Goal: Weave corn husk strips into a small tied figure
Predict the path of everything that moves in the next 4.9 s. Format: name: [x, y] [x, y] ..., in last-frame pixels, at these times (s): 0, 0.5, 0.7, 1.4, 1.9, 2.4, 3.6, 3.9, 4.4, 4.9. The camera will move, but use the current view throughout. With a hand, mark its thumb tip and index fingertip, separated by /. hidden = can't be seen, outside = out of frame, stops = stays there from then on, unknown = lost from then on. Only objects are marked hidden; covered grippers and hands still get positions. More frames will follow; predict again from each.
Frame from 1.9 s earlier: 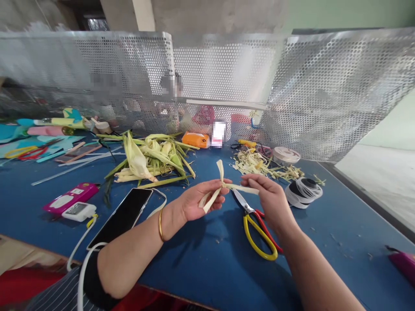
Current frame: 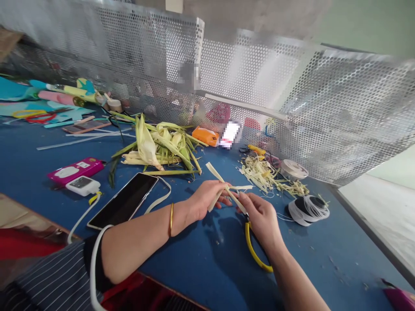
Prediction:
knotted corn husk strip figure: [226, 187] [237, 215] [236, 221] [226, 194] [233, 197] [237, 198] [232, 194] [236, 197] [234, 196] [229, 187]
left hand: [229, 184]/[232, 188] [247, 212]/[243, 221] [243, 217]/[243, 227] [239, 195]/[240, 197] [241, 204]/[242, 203] [241, 198]/[241, 202] [240, 199]/[235, 203] [239, 201]/[238, 210] [238, 199]/[237, 202] [230, 186]/[229, 188]
right hand: [239, 195]/[238, 208] [241, 192]/[240, 200] [246, 190]/[245, 199] [234, 202]/[228, 204] [238, 200]/[233, 203] [243, 198]/[244, 204] [239, 198]/[231, 201] [241, 195]/[242, 205] [239, 195]/[244, 206] [248, 192]/[241, 188]

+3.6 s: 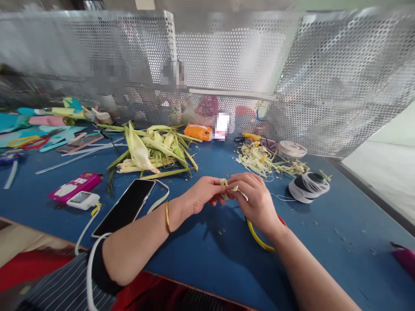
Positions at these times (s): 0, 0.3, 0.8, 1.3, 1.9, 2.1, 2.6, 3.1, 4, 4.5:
knotted corn husk strip figure: [226, 185] [232, 187] [230, 186] [224, 179] [227, 180] [226, 178] [226, 176] [225, 174] [235, 184] [233, 184]
left hand: [235, 188]/[231, 193] [235, 190]/[235, 199] [234, 188]/[233, 192] [225, 178]/[224, 180] [229, 180]/[228, 184] [225, 177]/[227, 180] [224, 176]/[226, 178] [222, 175]/[225, 176] [235, 183]/[235, 190] [235, 184]/[236, 186]
right hand: [233, 187]/[227, 192] [237, 184]/[239, 194] [235, 184]/[241, 195] [242, 180]/[236, 178] [236, 183]/[231, 186] [236, 182]/[233, 186] [243, 177]/[241, 178] [242, 180]/[240, 180] [239, 182]/[240, 189] [236, 185]/[240, 195]

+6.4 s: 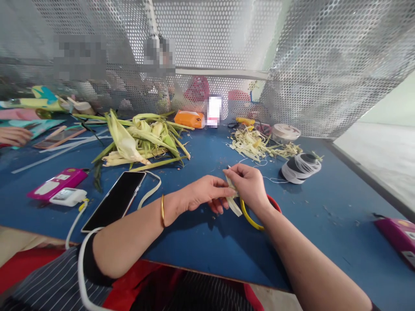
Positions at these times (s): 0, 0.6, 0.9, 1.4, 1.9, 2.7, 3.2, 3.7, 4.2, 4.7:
knotted corn husk strip figure: [232, 193] [225, 179] [222, 173] [213, 167] [216, 166] [214, 165] [217, 167] [216, 168] [217, 168] [222, 183]
left hand: [244, 194]/[231, 199] [230, 180]/[229, 186] [226, 174]/[225, 181] [222, 164]/[218, 174] [229, 172]/[225, 172] [223, 168]/[220, 170] [228, 169]/[219, 176] [223, 168]/[216, 172] [223, 163]/[217, 173] [230, 180]/[226, 188]
right hand: [226, 170]/[230, 179] [228, 165]/[233, 177] [231, 163]/[233, 172] [226, 172]/[226, 174] [223, 178]/[223, 188] [221, 177]/[225, 182] [223, 176]/[224, 185] [223, 178]/[229, 191] [229, 162]/[225, 179] [225, 168]/[229, 180]

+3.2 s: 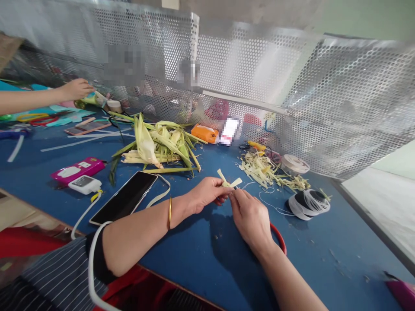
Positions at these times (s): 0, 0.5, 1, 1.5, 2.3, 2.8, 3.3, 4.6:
knotted corn husk strip figure: [229, 185] [228, 185] [229, 186] [232, 202] [233, 216] [234, 197] [234, 204] [227, 183]
left hand: [240, 189]/[229, 194] [235, 187]/[227, 189] [237, 182]/[228, 191] [240, 200]/[234, 207] [243, 212]/[243, 221] [243, 188]/[237, 205] [243, 202]/[235, 213] [230, 186]/[230, 185]
right hand: [233, 195]/[232, 205] [234, 197]/[237, 212] [243, 183]/[235, 198] [237, 188]/[239, 200] [238, 189]/[243, 201] [247, 182]/[244, 186] [240, 186]/[239, 194] [238, 190]/[238, 185]

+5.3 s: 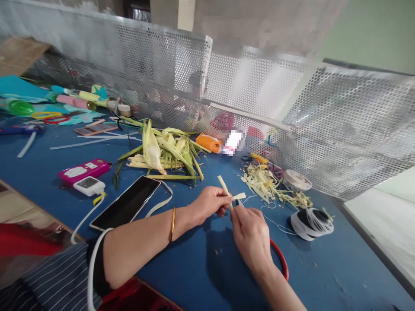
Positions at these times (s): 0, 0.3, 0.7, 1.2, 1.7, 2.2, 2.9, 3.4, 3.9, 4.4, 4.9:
knotted corn husk strip figure: [231, 199] [228, 189] [230, 192] [230, 195] [229, 196] [229, 196] [230, 197] [230, 197] [230, 196] [229, 197] [230, 199]
left hand: [238, 198]/[232, 203] [233, 184]/[231, 192] [237, 187]/[233, 196] [239, 193]/[235, 198] [240, 193]/[235, 199] [237, 194]/[235, 198] [239, 196]/[237, 200] [240, 196]/[237, 200] [240, 195]/[237, 201] [238, 196]/[233, 203] [238, 199]/[235, 208]
right hand: [234, 209]/[234, 225] [247, 199]/[240, 216] [242, 199]/[239, 205] [245, 199]/[242, 209] [244, 199]/[241, 209] [243, 200]/[240, 209] [241, 201]/[239, 211] [241, 201]/[237, 210] [240, 201]/[238, 212] stops

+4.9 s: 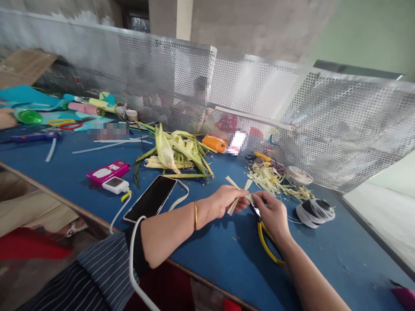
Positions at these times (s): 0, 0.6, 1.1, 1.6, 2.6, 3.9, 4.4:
knotted corn husk strip figure: [243, 193] [243, 192] [241, 188] [240, 187] [248, 200] [250, 192] [249, 195]
left hand: [250, 191]/[248, 199] [249, 191]/[249, 197] [248, 187]/[244, 193] [247, 180]/[244, 191] [256, 193]/[252, 206] [253, 192]/[251, 193] [253, 197]/[251, 197]
right hand: [254, 194]/[252, 203] [254, 194]/[253, 203] [252, 195]/[252, 206] [252, 198]/[254, 189] [261, 190]/[255, 196] [251, 197]/[251, 204] [257, 192]/[256, 202]

